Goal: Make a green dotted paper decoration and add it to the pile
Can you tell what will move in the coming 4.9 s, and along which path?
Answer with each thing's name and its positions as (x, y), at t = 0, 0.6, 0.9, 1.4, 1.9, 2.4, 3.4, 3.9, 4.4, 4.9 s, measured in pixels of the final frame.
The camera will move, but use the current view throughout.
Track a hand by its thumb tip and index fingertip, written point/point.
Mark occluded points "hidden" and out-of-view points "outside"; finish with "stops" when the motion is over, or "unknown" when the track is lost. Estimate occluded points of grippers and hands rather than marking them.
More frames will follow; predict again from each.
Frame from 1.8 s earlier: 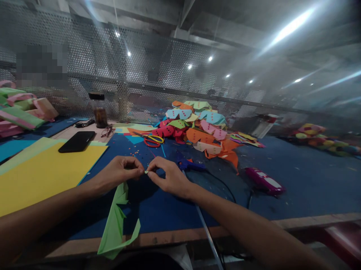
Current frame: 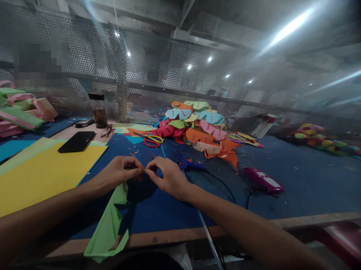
green dotted paper glasses: (107, 229) (110, 231) (112, 231) (116, 229) (118, 228) (118, 227) (113, 229) (110, 231) stops

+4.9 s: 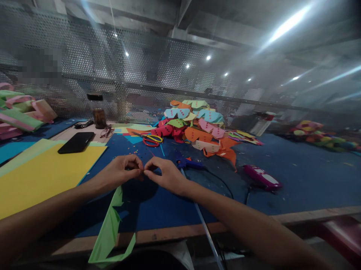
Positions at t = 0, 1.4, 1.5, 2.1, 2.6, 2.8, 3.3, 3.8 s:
green dotted paper glasses: (108, 231) (108, 227) (109, 224) (114, 195) (117, 190) (117, 187) (121, 178) (127, 170)
left hand: (142, 173)/(143, 171) (146, 170)/(143, 168) (146, 170)/(142, 168) (132, 151)/(128, 150) (129, 151)/(126, 149) (127, 150)/(125, 148) (124, 145)/(122, 144) (122, 142)/(119, 142)
right hand: (146, 173)/(144, 172) (147, 170)/(147, 171) (146, 169)/(146, 170) (143, 190)/(134, 187) (143, 184)/(140, 185) (145, 186)/(142, 185) (145, 177)/(144, 174) (149, 164)/(149, 166)

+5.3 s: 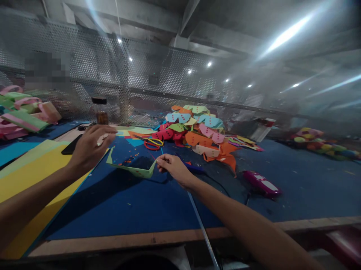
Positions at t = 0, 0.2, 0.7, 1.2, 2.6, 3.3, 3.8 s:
left hand: (116, 134)/(119, 135) (110, 135)/(114, 137) (112, 164)/(123, 147) (114, 157)/(119, 157) (115, 158)/(119, 155) (115, 153)/(117, 154) (112, 153)/(116, 152)

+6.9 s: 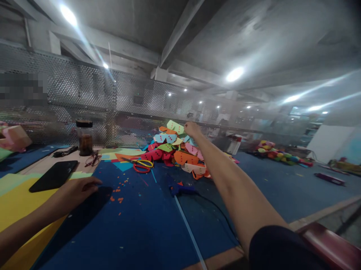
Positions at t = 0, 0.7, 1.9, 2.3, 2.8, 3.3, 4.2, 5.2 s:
green dotted paper glasses: (175, 127) (182, 133) (174, 126) (172, 128) (167, 124) stops
pale green paper piece: (124, 151) (124, 151) (124, 151) (124, 151) (124, 151) (124, 151) hidden (129, 142)
left hand: (99, 185)/(101, 184) (98, 186)/(100, 185) (98, 186)/(101, 185) (99, 186)/(101, 186) (99, 186)/(102, 186) (98, 186)/(104, 186) (98, 186)/(104, 186) (95, 179)/(101, 177)
right hand: (183, 128)/(186, 125) (187, 142)/(186, 141) (182, 133)/(184, 129) (178, 129)/(180, 125) (171, 125)/(170, 124) (133, 156)/(134, 151) unknown

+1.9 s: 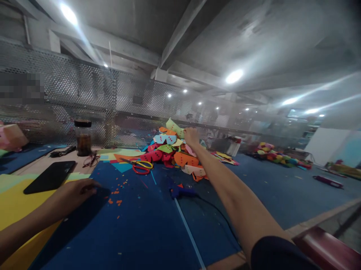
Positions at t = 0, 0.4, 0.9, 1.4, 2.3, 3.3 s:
green dotted paper glasses: (174, 127) (172, 129) (167, 125) stops
pale green paper piece: (123, 151) (123, 151) (123, 151) (123, 151) hidden (128, 143)
left hand: (96, 189)/(99, 187) (96, 189)/(99, 188) (96, 188)/(100, 188) (96, 188)/(102, 188) (96, 188)/(102, 189) (92, 181)/(99, 179)
right hand: (182, 134)/(184, 131) (178, 130)/(180, 126) (171, 126)/(170, 125) (132, 157)/(133, 152) unknown

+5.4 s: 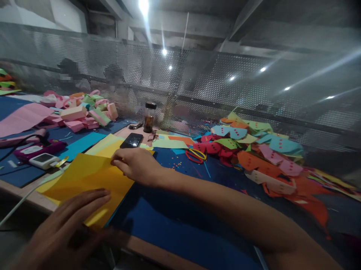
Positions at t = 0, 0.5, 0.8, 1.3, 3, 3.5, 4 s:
yellow paper sheet: (85, 182) (83, 178) (66, 164) (161, 185) (181, 201) (172, 204) (168, 197)
left hand: (108, 231)/(111, 200) (110, 228)/(120, 204) (111, 222)/(120, 198) (111, 197)/(114, 160) (153, 243)/(173, 233) unknown
right hand: (112, 162)/(112, 163) (108, 157)/(108, 157) (128, 148)/(120, 152) (216, 180)/(213, 179) (221, 205)/(218, 195) (220, 226)/(208, 213) (212, 244)/(212, 242)

